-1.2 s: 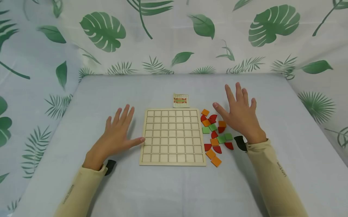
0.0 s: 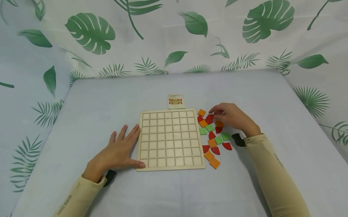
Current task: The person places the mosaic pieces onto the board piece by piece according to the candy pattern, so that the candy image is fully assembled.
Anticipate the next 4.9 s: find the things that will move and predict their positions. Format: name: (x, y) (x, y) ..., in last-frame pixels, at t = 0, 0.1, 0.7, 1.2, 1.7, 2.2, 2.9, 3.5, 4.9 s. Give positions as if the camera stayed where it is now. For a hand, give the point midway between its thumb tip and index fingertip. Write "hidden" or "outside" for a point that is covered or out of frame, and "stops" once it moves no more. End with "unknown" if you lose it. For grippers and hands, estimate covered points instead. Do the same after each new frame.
red quarter-circle tile: (210, 117) (210, 117) (212, 116) (200, 114) (180, 116) (160, 121) (145, 129) stops
right hand: (217, 115) (216, 116) (218, 116) (206, 114) (188, 116) (169, 120) (154, 128) (153, 129) (193, 108)

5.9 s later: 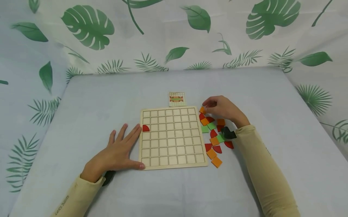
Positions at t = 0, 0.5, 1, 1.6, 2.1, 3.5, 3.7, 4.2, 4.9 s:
orange square tile: (203, 110) (204, 110) (206, 109) (193, 109) (176, 116) (147, 135) stops
right hand: (209, 109) (209, 110) (212, 106) (201, 107) (185, 114) (155, 132) stops

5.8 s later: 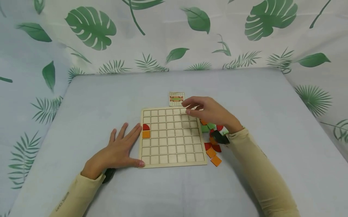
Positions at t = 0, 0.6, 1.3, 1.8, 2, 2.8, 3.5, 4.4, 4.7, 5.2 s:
red quarter-circle tile: (209, 119) (209, 119) (209, 118) (210, 113) (210, 113) (192, 112) (168, 117) (146, 136) (147, 141) (145, 142)
right hand: (190, 109) (208, 111) (213, 117) (214, 114) (214, 113) (199, 110) (175, 116) (155, 134) (156, 138) (155, 140)

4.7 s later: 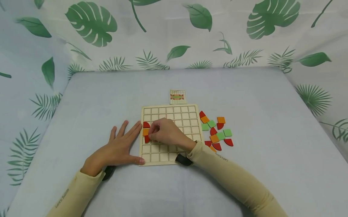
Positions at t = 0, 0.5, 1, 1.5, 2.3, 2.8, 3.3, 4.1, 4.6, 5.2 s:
red quarter-circle tile: (202, 114) (202, 114) (202, 114) (202, 114) (202, 114) (202, 114) (202, 113) (201, 109) (190, 108) (170, 111)
right hand: (156, 136) (156, 138) (155, 137) (172, 120) (229, 89) (213, 106) (209, 113) (207, 107) (197, 105) (176, 109)

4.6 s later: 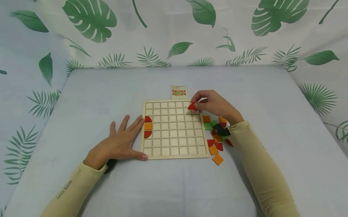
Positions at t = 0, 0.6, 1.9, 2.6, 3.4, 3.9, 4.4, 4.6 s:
red quarter-circle tile: (192, 107) (171, 110) (156, 119) stops
right hand: (198, 104) (178, 108) (164, 117) (163, 118) (178, 109) (211, 111) (219, 121) (218, 120)

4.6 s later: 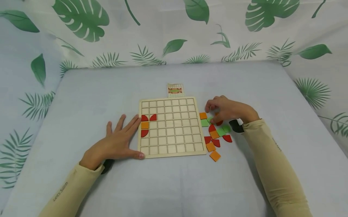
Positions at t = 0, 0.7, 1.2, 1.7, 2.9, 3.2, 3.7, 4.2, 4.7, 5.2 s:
green square tile: (210, 119) (212, 114) (210, 111) (195, 110) (156, 123) (154, 124) stops
right hand: (214, 117) (216, 115) (215, 108) (204, 108) (165, 120) (163, 122) (162, 123) (161, 122) (163, 123) (180, 117)

